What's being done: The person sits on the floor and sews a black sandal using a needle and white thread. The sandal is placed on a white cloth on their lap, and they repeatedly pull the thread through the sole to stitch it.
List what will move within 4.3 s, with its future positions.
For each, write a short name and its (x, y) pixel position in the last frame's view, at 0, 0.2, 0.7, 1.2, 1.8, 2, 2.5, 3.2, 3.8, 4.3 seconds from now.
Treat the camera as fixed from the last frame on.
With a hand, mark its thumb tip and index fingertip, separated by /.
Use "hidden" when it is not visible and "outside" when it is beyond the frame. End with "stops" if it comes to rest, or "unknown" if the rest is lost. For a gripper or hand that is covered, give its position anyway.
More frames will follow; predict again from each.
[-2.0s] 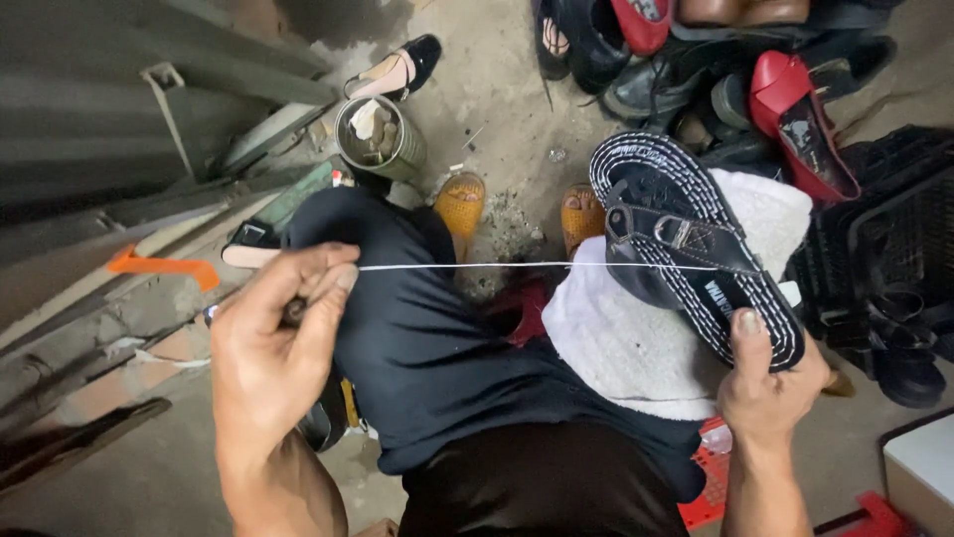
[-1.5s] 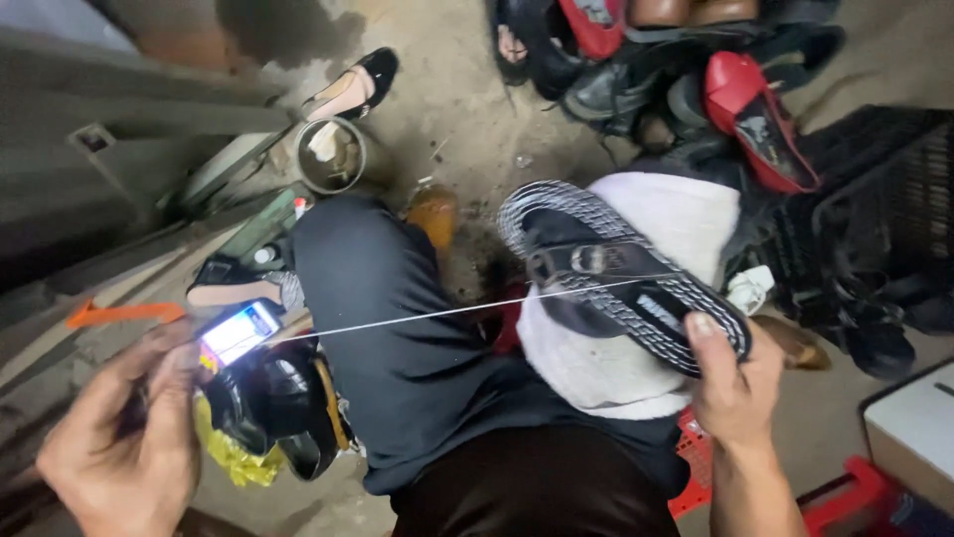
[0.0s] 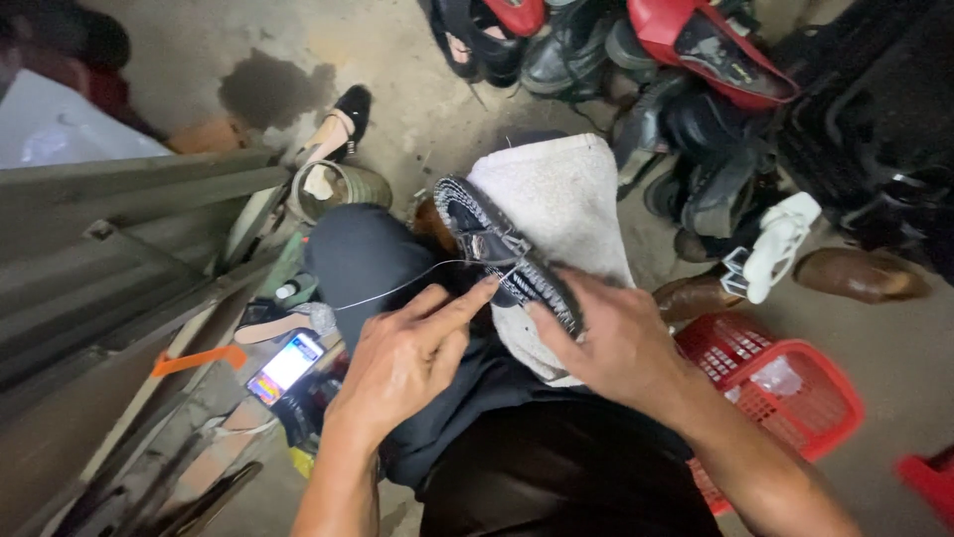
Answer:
black sandal with white stitching: (507, 257) (491, 278) (483, 289) (479, 300) (481, 300) (480, 299) (474, 301) (475, 293) (497, 279) (508, 276)
sewing needle (awl) with handle: (504, 277) (479, 291) hidden hidden hidden hidden (409, 335) (461, 320) (473, 306) (492, 298)
white thread: (410, 282) (410, 282) (410, 282) (410, 282) (418, 283) (419, 282) (433, 306) (407, 288) (413, 287) (412, 279)
left hand: (454, 324)/(489, 280) (438, 326)/(476, 302) (445, 322)/(473, 300) (449, 304)/(463, 308) (460, 305)/(456, 322) (461, 317)/(448, 322) (427, 333)/(420, 362) (458, 334)/(467, 344) (455, 312)/(451, 342) (479, 299)/(477, 299)
right hand: (533, 310)/(540, 277) (501, 321)/(512, 302) (475, 355)/(498, 301) (515, 298)/(509, 293) (507, 302)/(481, 277) (515, 311)/(484, 262) (524, 329)/(497, 322) (485, 355)/(491, 277) (520, 315)/(530, 300) (537, 299)/(546, 305)

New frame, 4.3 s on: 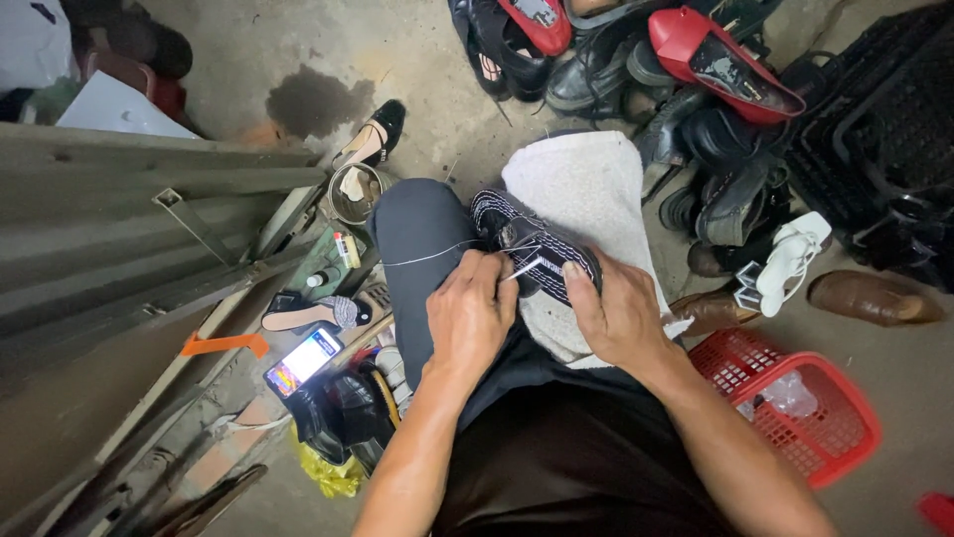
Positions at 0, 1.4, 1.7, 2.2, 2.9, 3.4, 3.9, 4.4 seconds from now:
black sandal with white stitching: (537, 248) (511, 262) (511, 262) (511, 262) (515, 254) (535, 245) (552, 240) (552, 239)
sewing needle (awl) with handle: (520, 272) (263, 374) (332, 330) (487, 291) (504, 292) (539, 269) (547, 260) (564, 252)
white thread: (447, 251) (410, 301) (456, 284) (420, 299) (428, 296) (441, 294) (455, 284) (455, 284)
left hand: (508, 272)/(506, 272) (247, 357)/(252, 391) (352, 316)/(348, 307) (485, 306)/(495, 286) (507, 308)/(517, 284) (537, 300)/(545, 268) (528, 311)/(543, 277) (533, 297)/(557, 269)
right hand: (565, 265)/(571, 277) (551, 308)/(550, 293) (639, 244)/(660, 205) (554, 262)/(562, 272) (533, 329)/(550, 273) (588, 280)/(595, 285) (617, 258)/(615, 275) (614, 258)/(614, 275)

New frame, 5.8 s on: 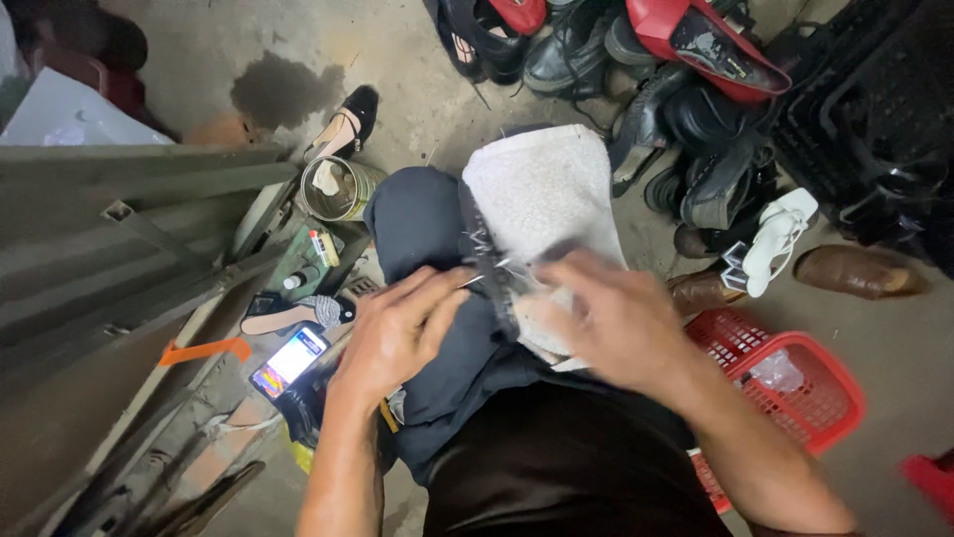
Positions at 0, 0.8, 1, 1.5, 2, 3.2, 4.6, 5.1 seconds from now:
black sandal with white stitching: (489, 261) (485, 266) (483, 266) (478, 269) (478, 269) (504, 255) (467, 269) (467, 269)
sewing needle (awl) with handle: (474, 279) (474, 272) (473, 274) (410, 306) (426, 321) (477, 319) (271, 331) (433, 290)
white thread: (510, 267) (504, 269) (499, 273) (448, 288) (438, 298) (416, 296) (400, 291) (454, 283)
left hand: (463, 290)/(483, 277) (468, 286)/(477, 292) (473, 286)/(477, 291) (437, 318)/(400, 327) (441, 317)/(437, 333) (501, 303)/(486, 329) (268, 321)/(267, 349) (448, 298)/(438, 281)
right hand: (535, 312)/(539, 284) (536, 273)/(515, 260) (517, 281)/(494, 258) (529, 288)/(515, 251) (546, 342)/(549, 349) (534, 291)/(553, 297) (589, 263)/(598, 275) (534, 275)/(525, 234)

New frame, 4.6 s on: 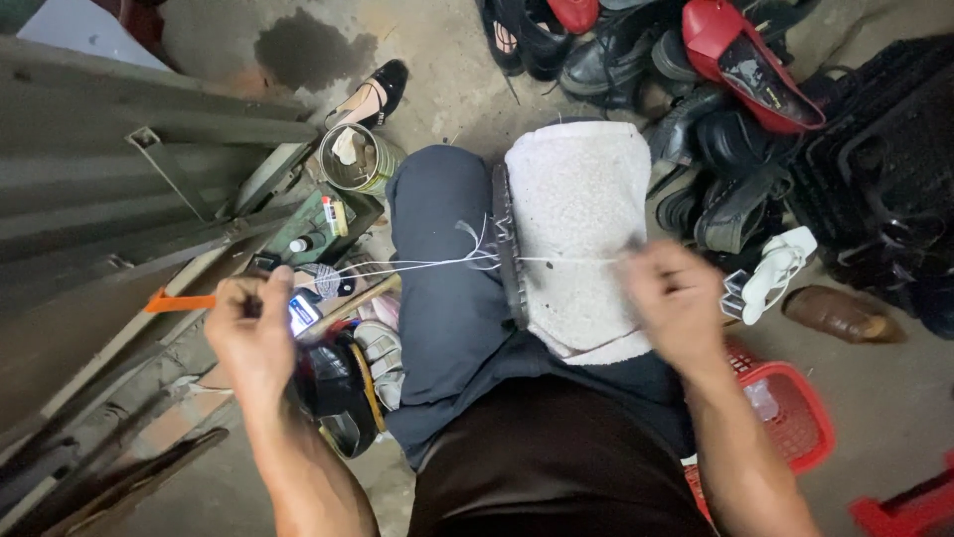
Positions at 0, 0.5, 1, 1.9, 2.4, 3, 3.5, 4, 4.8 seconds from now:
black sandal with white stitching: (508, 248) (508, 248) (508, 248) (529, 240) (528, 237) (531, 236) (531, 239) (535, 238) (540, 235)
sewing needle (awl) with handle: (286, 286) (468, 264) (497, 273) (379, 264) (497, 272) hidden hidden (470, 270) hidden
white thread: (425, 264) (483, 263) (402, 266) (447, 267) (488, 264) (421, 263) (437, 266) (484, 266) (505, 258)
left hand: (284, 275)/(279, 304) (481, 275)/(475, 256) (487, 298)/(502, 271) (381, 266)/(383, 233) (481, 269)/(490, 256) (505, 312)/(514, 313) (491, 289)/(503, 272) (452, 276)/(463, 219) (486, 292)/(495, 224)
right hand: (621, 260)/(627, 275) (570, 264)/(571, 221) (615, 273)/(615, 314) (560, 293)/(553, 252) (560, 278)/(555, 248) (566, 271)/(560, 245) (565, 271)/(561, 246) (562, 277)/(562, 248) (569, 263)/(574, 254)

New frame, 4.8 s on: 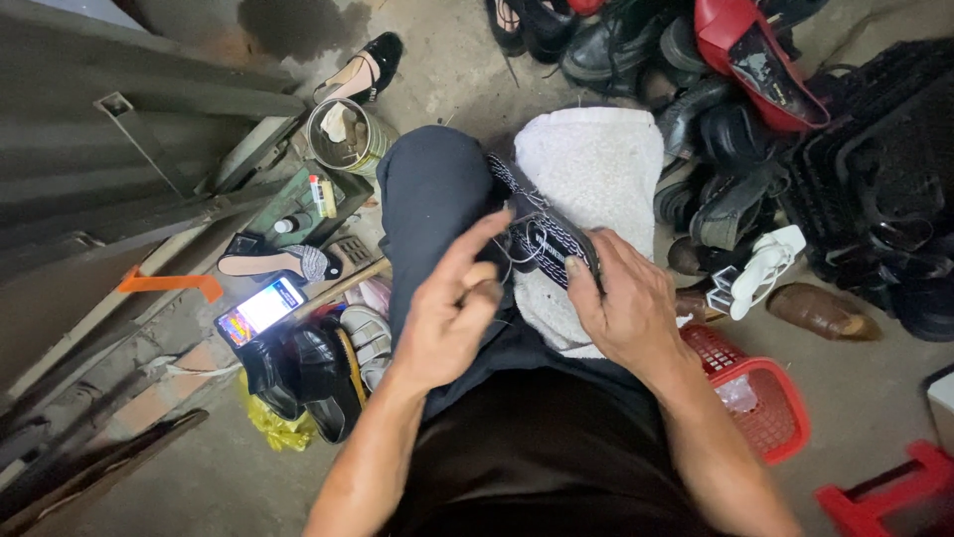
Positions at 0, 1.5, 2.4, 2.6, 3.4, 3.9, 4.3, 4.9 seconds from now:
black sandal with white stitching: (544, 228) (541, 224) (572, 233) (570, 232) (569, 233) (556, 233) (542, 235) (513, 232)
sewing needle (awl) with handle: hidden (541, 254) (544, 231) (590, 245) (593, 248) (565, 257) (564, 257) (491, 249)
white thread: (510, 254) (431, 227) (457, 231) (457, 231) (457, 231) (457, 231) (457, 231) (447, 225)
left hand: (486, 287)/(498, 216) (542, 267)/(550, 264) (518, 282)/(537, 248) (549, 288)/(575, 262) (544, 290)/(580, 266) (516, 290)/(561, 268) (519, 286)/(563, 267) (477, 261)/(487, 272)
right hand: (572, 259)/(577, 249) (573, 302)/(575, 260) (626, 262)/(633, 282) (625, 262)/(631, 278) (624, 260)/(633, 276) (574, 284)/(591, 283) (563, 286)/(586, 277) (637, 228)/(626, 239)

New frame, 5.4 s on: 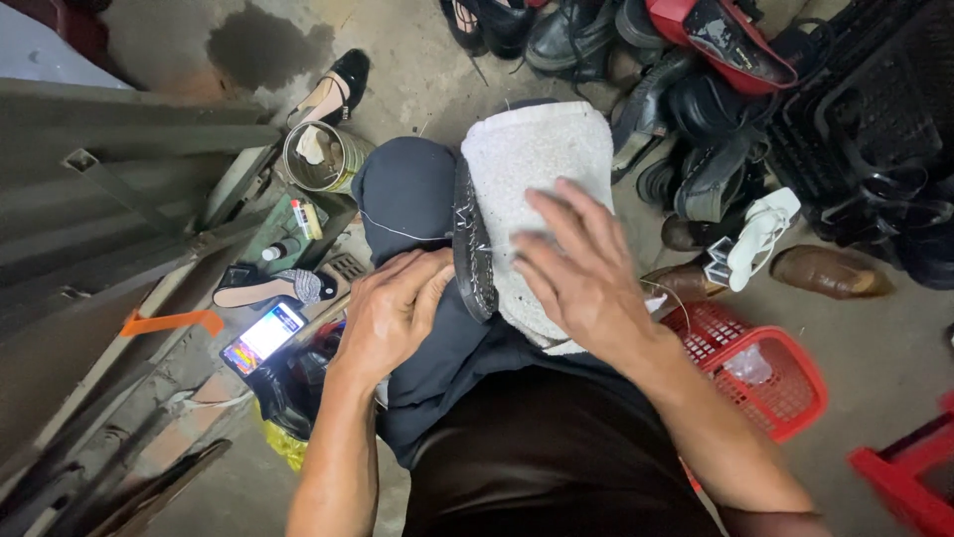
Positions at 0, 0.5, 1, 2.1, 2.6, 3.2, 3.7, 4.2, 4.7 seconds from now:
black sandal with white stitching: (473, 242) (475, 242) (481, 238) (524, 214) (525, 214) (502, 228) (474, 234) stops
sewing needle (awl) with handle: (457, 262) (457, 272) (419, 259) (537, 225) (540, 222) (501, 240) (460, 256) stops
white thread: (413, 236) (413, 240) (418, 239) (408, 245) (408, 245) (408, 245) (508, 268) (395, 272) (408, 252)
left hand: (449, 258)/(471, 260) (468, 275)/(469, 254) (443, 290)/(409, 280) (495, 265)/(528, 241) (504, 259)/(534, 236) (478, 262)/(501, 261) (451, 262)/(462, 269) (456, 262)/(459, 272) (457, 267)/(465, 266)
right hand: (516, 263)/(513, 246) (514, 265)/(494, 242) (524, 269)/(504, 218) (593, 232)/(585, 239) (590, 233)/(587, 243) (516, 276)/(532, 261) (549, 287)/(535, 281) (555, 289)/(528, 291) (516, 260)/(497, 230)

